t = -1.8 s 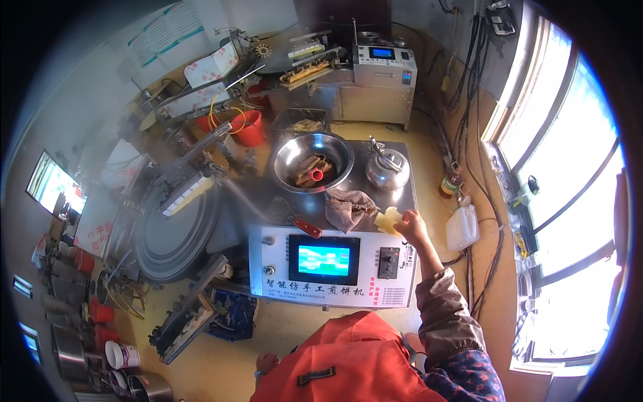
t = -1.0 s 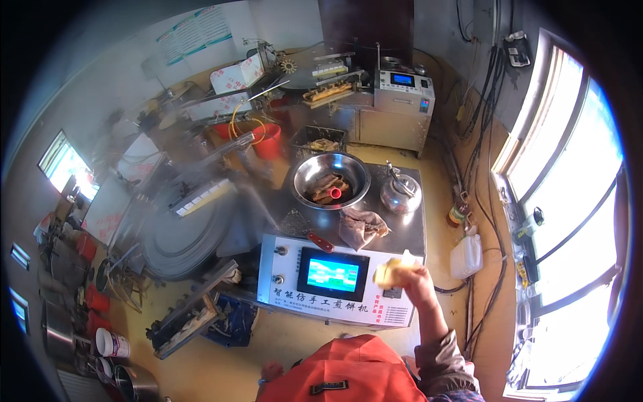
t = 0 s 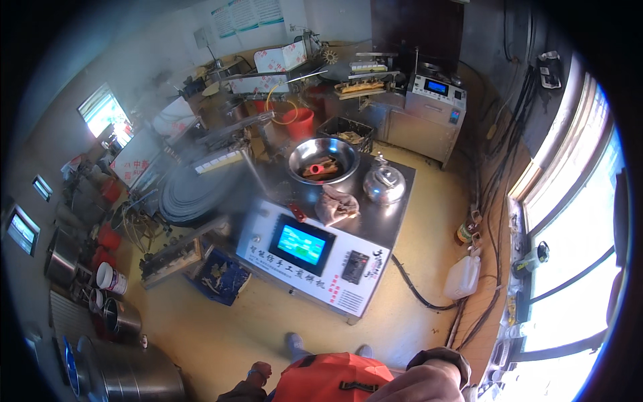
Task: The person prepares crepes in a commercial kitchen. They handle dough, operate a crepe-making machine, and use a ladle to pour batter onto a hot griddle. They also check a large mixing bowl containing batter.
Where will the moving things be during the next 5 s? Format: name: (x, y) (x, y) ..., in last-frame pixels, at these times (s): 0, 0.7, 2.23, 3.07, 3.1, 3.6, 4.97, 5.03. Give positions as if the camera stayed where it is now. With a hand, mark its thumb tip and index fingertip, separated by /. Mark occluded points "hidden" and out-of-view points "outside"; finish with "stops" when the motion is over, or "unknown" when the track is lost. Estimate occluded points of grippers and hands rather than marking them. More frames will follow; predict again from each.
small folded yellow crepe piece: hidden hidden (488, 185) (440, 110) (438, 107) (411, 79) hidden hidden
left hand: (268, 373)/(266, 373) (293, 351)/(294, 354) (483, 185)/(484, 183) (436, 113)/(431, 110) (430, 110)/(425, 108) (393, 158)/(393, 161) (255, 130)/(254, 132) (252, 127)/(251, 129)
right hand: outside outside (491, 189)/(489, 184) (445, 110)/(441, 116) (443, 106)/(439, 112) (414, 79)/(412, 81) (262, 41)/(258, 40) (258, 42)/(255, 40)

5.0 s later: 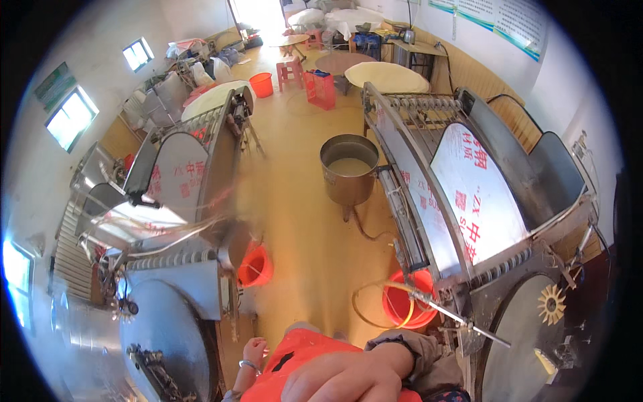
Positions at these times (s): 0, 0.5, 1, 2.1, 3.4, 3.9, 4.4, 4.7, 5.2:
small folded yellow crepe piece: hidden hidden hidden (282, 27) (377, 101) (371, 97) (394, 69) (391, 72) (389, 102)
large round yellow crepe: (386, 76) (386, 76) (386, 76) (386, 76) (390, 77) (385, 69) (382, 59) (376, 57) (383, 79)
left hand: (264, 342)/(264, 339) (267, 213)/(268, 213) (265, 165)/(265, 166) (283, 92)/(284, 93) (345, 85)/(345, 88) (351, 71)/(350, 72) (373, 41)/(373, 42) (357, 54)/(358, 54) (358, 85)/(357, 85)
right hand: outside (233, 95)/(232, 88) (253, 40)/(249, 40) (281, 29)/(281, 27) (376, 98)/(375, 100) (369, 95)/(369, 97) (393, 67)/(396, 70) (388, 72)/(392, 74) (388, 100)/(390, 104)

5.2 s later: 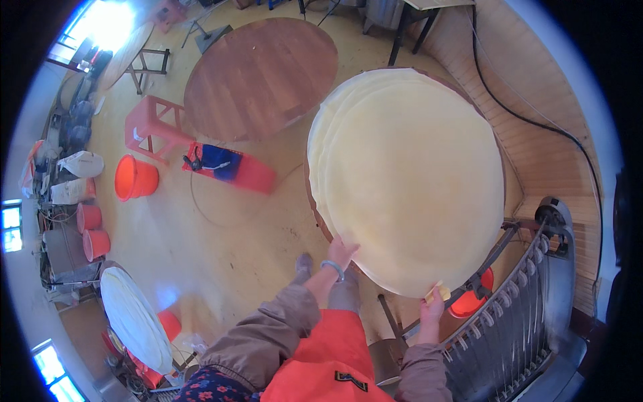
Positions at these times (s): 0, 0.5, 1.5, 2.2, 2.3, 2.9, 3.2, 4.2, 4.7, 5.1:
small folded yellow crepe piece: (439, 292) (425, 291) (415, 294) (411, 296) (420, 297) (471, 270) (538, 282) (438, 281) (431, 281) (429, 282)
large round yellow crepe: (412, 184) (410, 180) (409, 180) (408, 185) (409, 182) (426, 170) (474, 162) (414, 169) stops
left hand: (358, 246)/(352, 236) (338, 226)/(329, 215) (333, 220)/(326, 219) (367, 249)/(360, 255) (375, 247)/(366, 251) (375, 191)/(366, 187) (461, 151)/(450, 119) (356, 218)/(346, 210) (348, 214)/(333, 209) (346, 212)/(335, 211)
right hand: (437, 286)/(438, 282) (421, 285)/(422, 281) (414, 287)/(412, 284) (412, 289)/(408, 286) (422, 290)/(418, 285) (470, 267)/(471, 262) (537, 276)/(540, 264) (434, 276)/(436, 271) (429, 276)/(431, 272) (428, 276)/(427, 272)

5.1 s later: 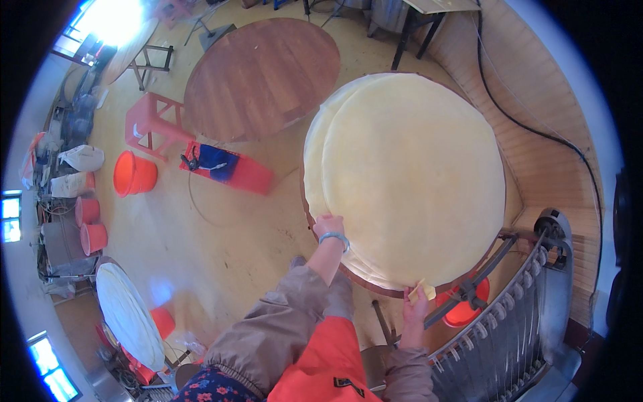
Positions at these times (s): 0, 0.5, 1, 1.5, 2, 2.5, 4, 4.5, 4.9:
small folded yellow crepe piece: (423, 291) (423, 291) (410, 293) (426, 295) (419, 286) (455, 278) (404, 281) (412, 283) (427, 275)
large round yellow crepe: (413, 180) (413, 181) (414, 183) (417, 183) (419, 181) (427, 171) (403, 180) stops
left hand: (340, 219)/(330, 217) (353, 230)/(345, 231) (368, 233)/(364, 232) (371, 233)/(371, 230) (361, 230)/(357, 233) (403, 203)/(392, 204) (322, 219)/(319, 210) (321, 216)/(317, 207) (317, 230)/(313, 232)
right hand: (421, 286)/(422, 281) (421, 286)/(421, 281) (408, 289)/(404, 283) (432, 290)/(432, 282) (419, 280)/(415, 273) (455, 272)/(453, 266) (401, 276)/(401, 274) (410, 275)/(410, 275) (427, 267)/(426, 263)

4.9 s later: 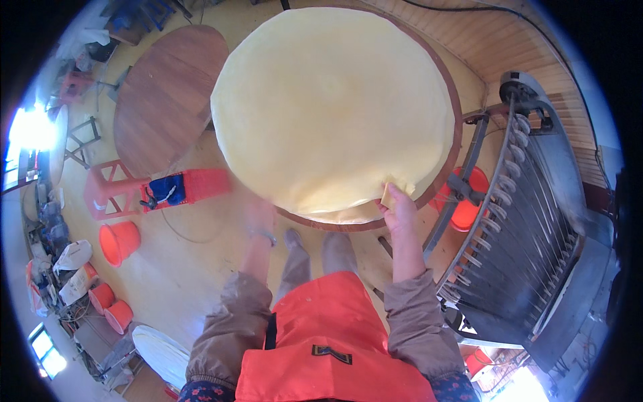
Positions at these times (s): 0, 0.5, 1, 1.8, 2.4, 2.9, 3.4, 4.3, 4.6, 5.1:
small folded yellow crepe piece: (396, 192) (409, 167) (510, 26) (436, 195) (500, 115) (584, 139) (445, 185) (174, 330) outside hidden
large round yellow crepe: (330, 109) (326, 94) (357, 9) (337, 102) (366, 76) (378, 1) (324, 105) (184, 226) (184, 226) hidden
left hand: (272, 200)/(272, 204) (255, 171)/(256, 168) outside (306, 195)/(294, 189) (273, 26)/(262, 27) (161, 9)/outside (272, 172)/(259, 164) (261, 308)/(264, 305) (252, 328)/(254, 325) (222, 352)/(223, 349)
right hand: (391, 183)/(389, 180) (403, 158)/(401, 152) (505, 14)/(500, 9) (433, 190)/(431, 185) (494, 110)/(489, 106) (571, 134)/(572, 115) (440, 180)/(438, 174) (176, 336)/(182, 334) outside outside

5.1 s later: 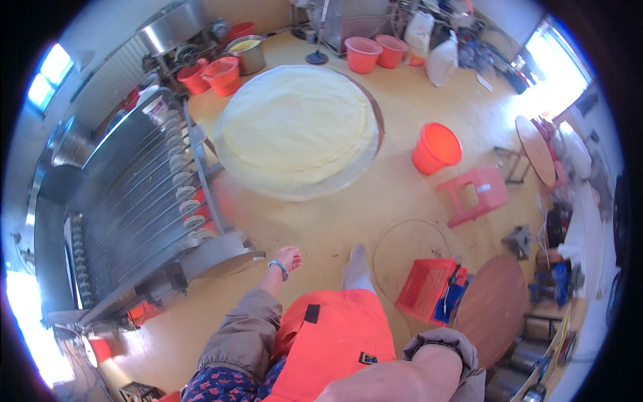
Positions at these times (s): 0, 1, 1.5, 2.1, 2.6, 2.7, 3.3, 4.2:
small folded yellow crepe piece: hidden hidden hidden hidden hidden hidden (344, 101) (353, 166)
large round pale crepe: (293, 126) (293, 116) (296, 111) (299, 102) (293, 121) (292, 121) (292, 120) (300, 114)
left hand: (296, 251)/(296, 250) (276, 191)/(276, 191) (274, 166)/(278, 168) (266, 158)/(268, 160) (255, 195)/(258, 196) (257, 197)/(260, 199) (267, 201)/(267, 205) (266, 203)/(267, 209)
right hand: outside (368, 46)/(346, 41) (353, 38)/(339, 44) (361, 37)/(339, 37) (360, 39)/(342, 40) (357, 37)/(339, 39) (343, 102)/(336, 103) (350, 164)/(349, 168)

